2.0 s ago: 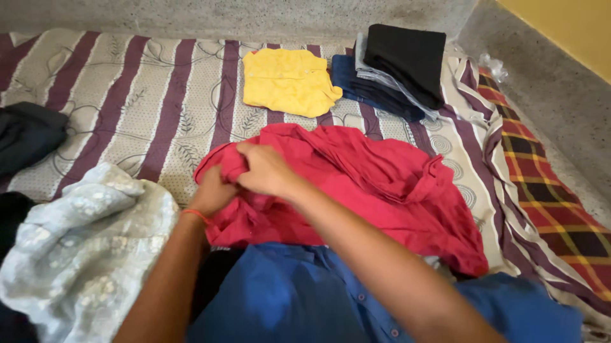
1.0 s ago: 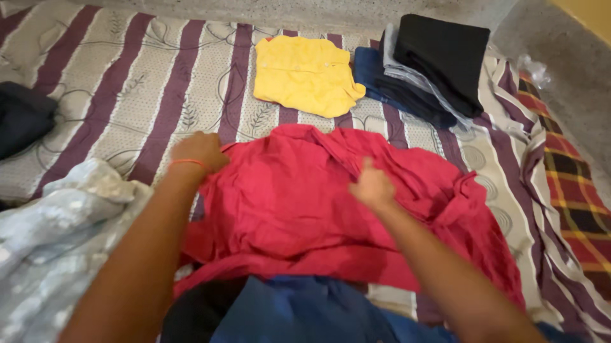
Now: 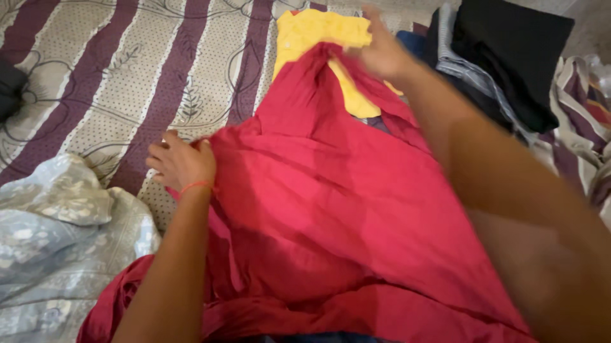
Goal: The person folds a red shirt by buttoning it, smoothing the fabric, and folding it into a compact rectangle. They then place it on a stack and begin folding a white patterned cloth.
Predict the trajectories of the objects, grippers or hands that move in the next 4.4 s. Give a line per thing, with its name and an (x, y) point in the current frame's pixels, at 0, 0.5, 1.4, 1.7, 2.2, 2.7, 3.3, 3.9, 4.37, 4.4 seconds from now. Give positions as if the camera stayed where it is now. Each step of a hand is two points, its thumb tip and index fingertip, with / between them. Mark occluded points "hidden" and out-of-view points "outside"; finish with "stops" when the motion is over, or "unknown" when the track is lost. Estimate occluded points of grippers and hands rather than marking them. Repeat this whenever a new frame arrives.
red shirt: (329, 210) (360, 212) (364, 233) (364, 230) (359, 236) (356, 221) (347, 223) (352, 231) (347, 219) (346, 221)
left hand: (203, 141)/(173, 134) (271, 187)/(252, 157) (206, 265)/(205, 257) (208, 238)/(173, 213) (198, 233)/(191, 221) (223, 269)/(217, 271) (328, 319)/(324, 298) (340, 223)/(330, 225) (355, 141)/(355, 119) (357, 142)/(354, 119)
right hand: (348, 50)/(368, 14) (350, 221)/(361, 187) (378, 341)/(367, 335) (339, 288)/(333, 281) (261, 327)/(255, 294) (330, 323)/(336, 309) outside/(472, 333) (518, 249)/(512, 246) (519, 173)/(514, 172) (529, 168)/(523, 168)

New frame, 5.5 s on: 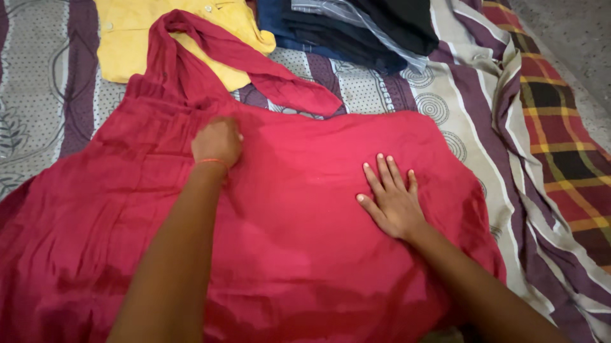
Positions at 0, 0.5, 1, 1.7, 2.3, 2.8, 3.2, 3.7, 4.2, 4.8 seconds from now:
red shirt: (263, 219) (259, 224) (255, 221) (245, 224) (255, 228) (261, 237) (267, 236) (253, 241) (255, 238) (248, 227)
left hand: (239, 134)/(232, 131) (266, 193)/(249, 156) (261, 206)/(254, 160) (261, 202)/(255, 155) (188, 139)/(190, 122) (166, 170)/(169, 163) (187, 182)/(191, 173) (186, 182)/(190, 176) (192, 200)/(188, 190) (228, 125)/(222, 115)
right hand: (360, 199)/(369, 165) (363, 204)/(378, 170) (314, 112)/(333, 78) (382, 129)/(387, 122) (410, 211)/(409, 204) (427, 203)/(431, 194) (368, 203)/(359, 177) (417, 233)/(414, 223) (403, 264)/(390, 251) (401, 223)/(403, 210)

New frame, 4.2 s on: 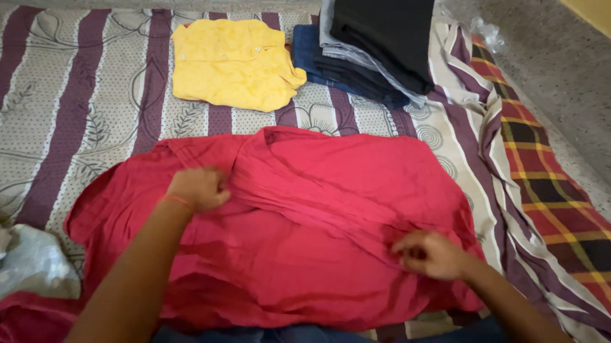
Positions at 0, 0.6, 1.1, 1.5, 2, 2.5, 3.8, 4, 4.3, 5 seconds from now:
red shirt: (277, 229) (270, 221) (268, 220) (270, 226) (277, 228) (278, 226) (271, 224) (267, 221) (271, 223) (273, 225)
left hand: (225, 192)/(221, 184) (259, 131)/(254, 122) (267, 157)/(259, 130) (300, 185)/(296, 155) (312, 189)/(301, 157) (320, 196)/(308, 164) (291, 175)/(283, 149) (300, 187)/(291, 163) (299, 189)/(291, 164) (300, 193)/(291, 167)
right hand: (406, 261)/(395, 249) (406, 226)/(408, 216) (428, 238)/(426, 212) (313, 228)/(320, 193) (376, 246)/(383, 211) (377, 244)/(385, 207) (294, 198)/(306, 168) (299, 196)/(316, 169) (322, 209)/(347, 183) (374, 225)/(401, 205)

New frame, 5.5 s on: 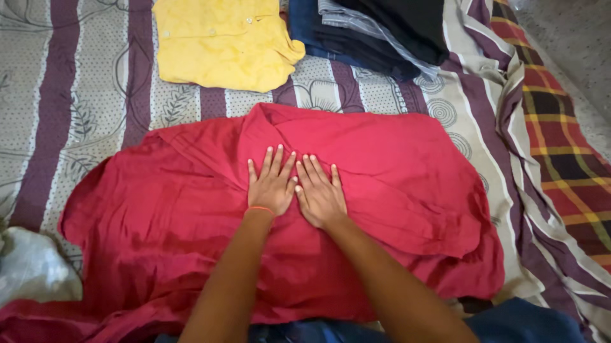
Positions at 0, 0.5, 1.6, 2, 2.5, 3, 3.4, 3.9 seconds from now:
red shirt: (282, 214) (277, 215) (298, 201) (297, 206) (294, 215) (301, 262) (299, 225) (299, 207)
left hand: (296, 178)/(293, 152) (246, 144)/(234, 120) (144, 265)/(124, 233) (30, 292)/(22, 297) (46, 273)/(33, 276) (157, 236)/(121, 195) (224, 258)/(202, 219) (215, 222)/(204, 203)
right hand: (299, 188)/(301, 161) (299, 187)/(303, 161) (254, 245)/(268, 208) (177, 281)/(182, 226) (162, 315)/(156, 243) (191, 194)/(192, 153) (287, 143)/(299, 125) (373, 145)/(409, 134)

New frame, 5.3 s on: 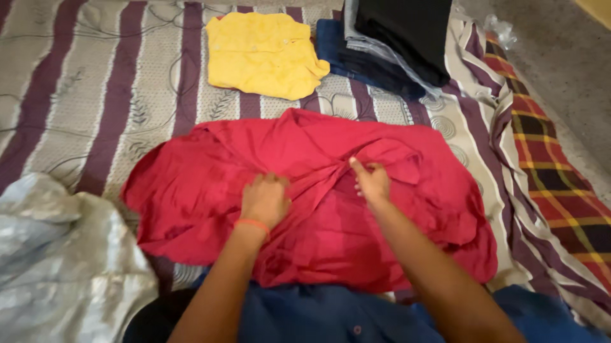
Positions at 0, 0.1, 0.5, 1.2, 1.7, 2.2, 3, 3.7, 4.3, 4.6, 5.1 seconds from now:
red shirt: (315, 195) (314, 198) (313, 195) (312, 193) (306, 196) (308, 195) (313, 194) (313, 194) (312, 190) (306, 191) (302, 190)
left hand: (284, 199)/(281, 187) (293, 213)/(294, 198) (294, 229)/(300, 200) (291, 234)/(300, 201) (291, 235)/(300, 200) (292, 236)/(301, 196) (261, 211)/(259, 197) (311, 231)/(301, 190) (364, 212)/(350, 166) (360, 215)/(346, 167) (376, 208)/(374, 164)
right hand: (352, 162)/(364, 166) (358, 151)/(363, 162) (407, 143)/(424, 134) (449, 159)/(473, 152) (456, 166)/(485, 162) (451, 163)/(485, 157) (312, 233)/(304, 224) (344, 208)/(354, 177) (376, 191)/(389, 165) (395, 187)/(413, 160) (465, 211)/(483, 225)

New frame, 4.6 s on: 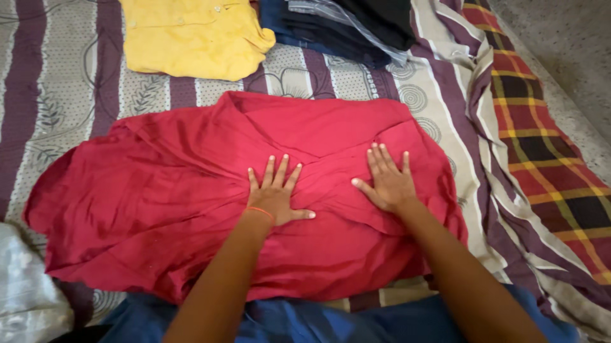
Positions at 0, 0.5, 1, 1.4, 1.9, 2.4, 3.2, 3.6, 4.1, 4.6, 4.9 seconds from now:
red shirt: (253, 195) (251, 194) (240, 196) (240, 195) (239, 200) (219, 208) (213, 208) (211, 203) (204, 211) (211, 202) (211, 205)
left hand: (314, 218)/(297, 163) (332, 207)/(327, 158) (431, 247)/(422, 179) (396, 196)/(389, 181) (387, 193)/(383, 172) (290, 251)/(285, 233) (257, 245)/(251, 254) (274, 270)/(270, 260) (274, 230)/(266, 230) (268, 186)/(258, 192) (263, 165)/(262, 164)
right hand: (353, 181)/(372, 148) (433, 199)/(454, 210) (414, 179)/(404, 179) (423, 148)/(409, 161) (381, 129)/(390, 113) (256, 167)/(279, 131) (289, 245)/(295, 220) (292, 224)/(296, 221) (280, 221)/(292, 202) (279, 201)/(275, 195) (276, 142)/(284, 115)

